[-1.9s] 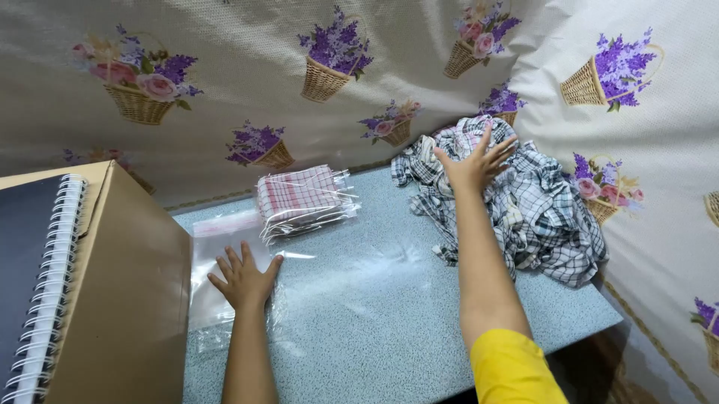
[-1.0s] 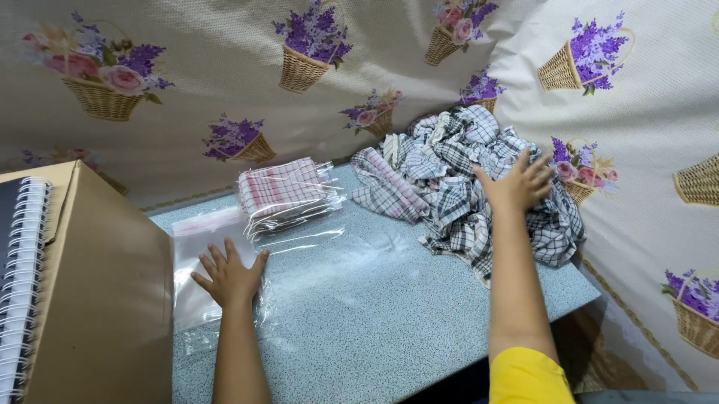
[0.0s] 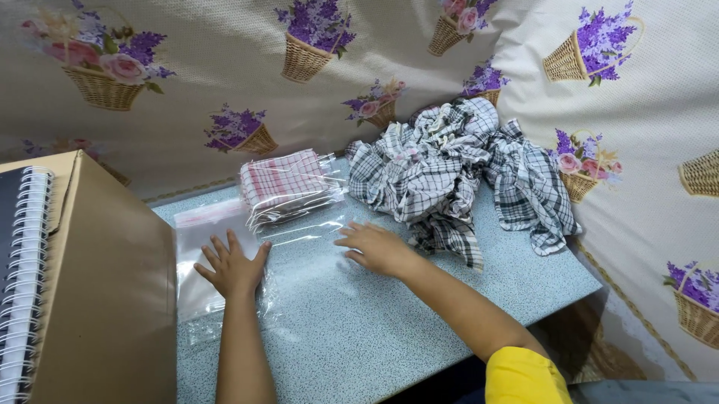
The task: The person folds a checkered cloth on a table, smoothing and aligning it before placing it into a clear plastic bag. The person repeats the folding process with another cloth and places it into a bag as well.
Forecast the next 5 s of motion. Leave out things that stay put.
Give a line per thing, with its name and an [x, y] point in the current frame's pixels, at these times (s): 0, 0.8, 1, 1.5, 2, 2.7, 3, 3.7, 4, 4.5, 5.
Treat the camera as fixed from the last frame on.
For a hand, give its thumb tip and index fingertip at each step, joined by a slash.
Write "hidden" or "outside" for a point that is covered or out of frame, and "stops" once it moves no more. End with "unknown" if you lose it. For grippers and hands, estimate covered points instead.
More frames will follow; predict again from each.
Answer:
pink-striped white checkered cloth: hidden hidden [459, 145] [429, 110] [308, 184] [311, 256] [311, 256] [311, 256] [310, 264] [321, 272] [328, 291]
heap of black-and-white checkered cloths: [463, 175] [469, 182] [469, 180] [471, 179] [469, 186] [480, 179] [481, 177] [470, 192] stops
left hand: [268, 240]/[230, 233] [265, 241]/[228, 234] [266, 241]/[229, 234] [266, 242]/[229, 233] [254, 236]/[231, 235] [251, 237]/[228, 237] [252, 239]/[228, 238] [265, 239]/[251, 239] [267, 242]/[261, 228] [295, 239]/[292, 208] [311, 258]/[300, 246]
right hand: [346, 255]/[338, 245] [454, 171]/[468, 155] [458, 145]/[465, 144] [434, 112]/[435, 109] [322, 223]/[320, 222] [406, 184]/[404, 185] [496, 147]/[497, 149] [310, 216]/[314, 214] [295, 230]/[290, 227] [353, 222]/[347, 226] [365, 225]/[361, 228]

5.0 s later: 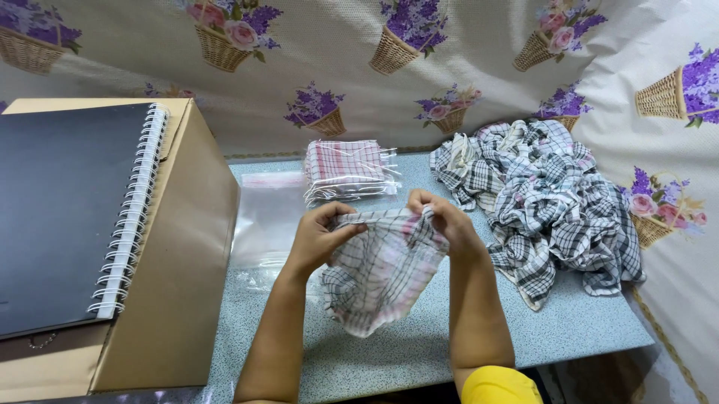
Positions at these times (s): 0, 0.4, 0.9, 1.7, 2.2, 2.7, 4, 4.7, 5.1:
pink-striped white checkered cloth: [380, 265] [366, 257] [389, 229] [402, 229] [386, 224] [381, 302] [387, 257] [382, 261] [382, 259]
left hand: [369, 231]/[361, 218] [359, 221]/[353, 213] [321, 212]/[327, 203] [278, 196]/[288, 204] [268, 184]/[275, 181] [237, 297]/[238, 318] [357, 240]/[352, 219] [371, 240]/[365, 220] [369, 250]/[358, 226]
right hand: [427, 211]/[422, 214] [398, 238]/[398, 220] [459, 170]/[463, 175] [535, 176]/[531, 207] [492, 188]/[486, 180] [541, 280]/[551, 282] [344, 235]/[352, 217] [381, 230]/[395, 215] [394, 240]/[405, 221]

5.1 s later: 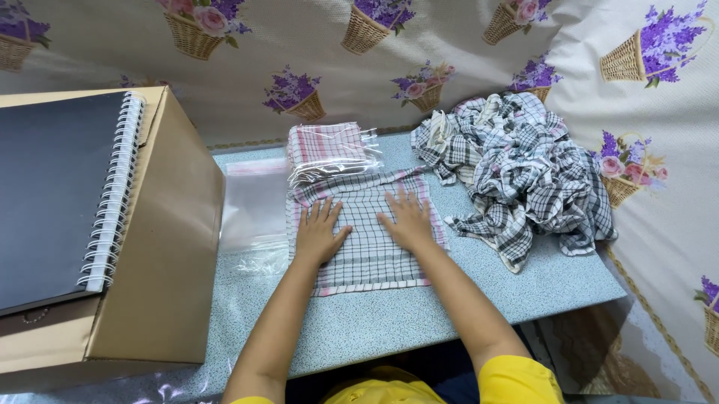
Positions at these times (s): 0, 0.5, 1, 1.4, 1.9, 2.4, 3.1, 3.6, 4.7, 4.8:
pink-striped white checkered cloth: [365, 232] [370, 230] [369, 230] [367, 229] [372, 226] [377, 221] [371, 222] [373, 220] [380, 275] [378, 272]
left hand: [352, 225]/[341, 204] [355, 229]/[342, 206] [360, 219]/[349, 201] [351, 222]/[333, 202] [356, 233]/[343, 210] [361, 225]/[342, 203] [305, 213]/[298, 214] [341, 233]/[337, 210] [326, 246]/[326, 233] [324, 241]/[323, 229]
right hand: [375, 213]/[385, 196] [346, 230]/[356, 213] [371, 209]/[391, 191] [382, 209]/[393, 193] [349, 239]/[356, 217] [402, 208]/[411, 191] [351, 228]/[360, 206] [340, 235]/[342, 213] [410, 202]/[400, 197] [416, 201]/[407, 191]

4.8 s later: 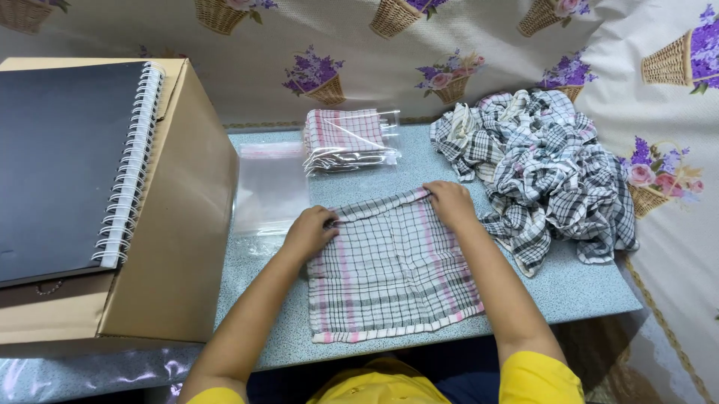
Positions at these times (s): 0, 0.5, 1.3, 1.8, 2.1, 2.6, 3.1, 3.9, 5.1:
pink-striped white checkered cloth: [389, 267] [379, 248] [387, 246] [387, 247] [389, 246] [386, 241] [380, 243] [391, 222] [404, 221]
left hand: [336, 232]/[336, 219] [320, 173]/[321, 158] [366, 233]/[353, 205] [332, 209]/[325, 191] [312, 199]/[299, 184] [311, 199]/[295, 183] [291, 190]/[292, 190] [317, 200]/[321, 194] [344, 182]/[344, 155]
right hand: [433, 198]/[424, 187] [424, 164]/[428, 145] [412, 209]/[425, 191] [360, 207]/[365, 192] [367, 210]/[372, 191] [415, 182]/[420, 174] [425, 176]/[427, 175] [466, 173]/[466, 166] [349, 186]/[345, 176]

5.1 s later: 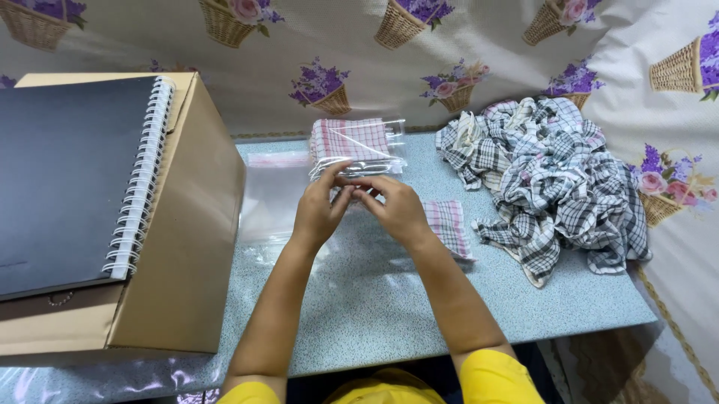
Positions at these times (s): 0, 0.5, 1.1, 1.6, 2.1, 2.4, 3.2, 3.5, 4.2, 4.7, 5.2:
pink-striped white checkered cloth: [410, 228] [373, 200] [355, 200] [349, 203] [347, 199] [337, 199] [310, 191] [337, 207] [335, 194] [343, 186] [349, 181]
left hand: [351, 188]/[350, 162] [353, 188]/[351, 175] [317, 168]/[308, 166] [326, 164]/[318, 160] [314, 160]/[312, 155] [314, 159]/[309, 153] [248, 153]/[237, 149] [239, 149]/[231, 145] [242, 148]/[233, 144] stops
right hand: [355, 193]/[352, 183] [358, 184]/[356, 170] [361, 193]/[356, 193] [349, 191]/[347, 186] [361, 181]/[355, 174] [337, 199]/[339, 188] [365, 196]/[369, 191] [403, 209]/[417, 211] [425, 179]/[425, 173] [434, 175]/[436, 166] [442, 171]/[444, 162]

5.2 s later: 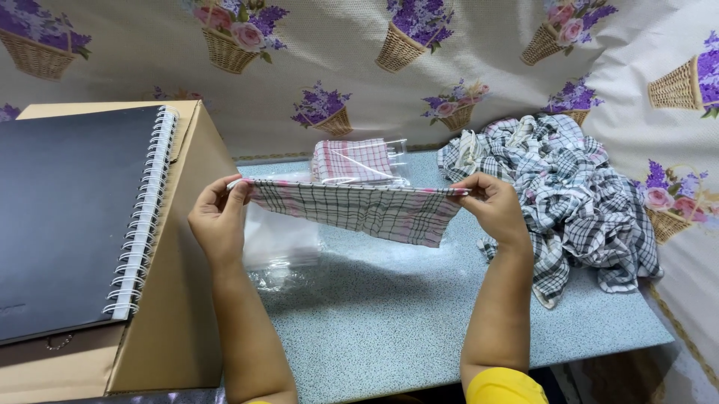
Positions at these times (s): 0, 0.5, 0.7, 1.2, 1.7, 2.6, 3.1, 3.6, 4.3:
pink-striped white checkered cloth: [354, 210] [355, 222] [354, 214] [366, 209] [368, 204] [384, 242] [385, 242] stops
left hand: [247, 183]/[241, 177] [246, 181]/[237, 178] [246, 181]/[238, 175] [256, 184]/[246, 174] [252, 185]/[247, 178] [327, 216]/[316, 197] [387, 241]/[371, 217] [401, 253]/[380, 220] [405, 263]/[380, 220]
right hand: [448, 197]/[449, 187] [454, 200]/[455, 189] [455, 193]/[458, 186] [468, 180]/[479, 163] [471, 186]/[482, 180] [450, 189]/[454, 183] [367, 222]/[368, 210] [427, 226]/[442, 213] [406, 223]/[420, 209]

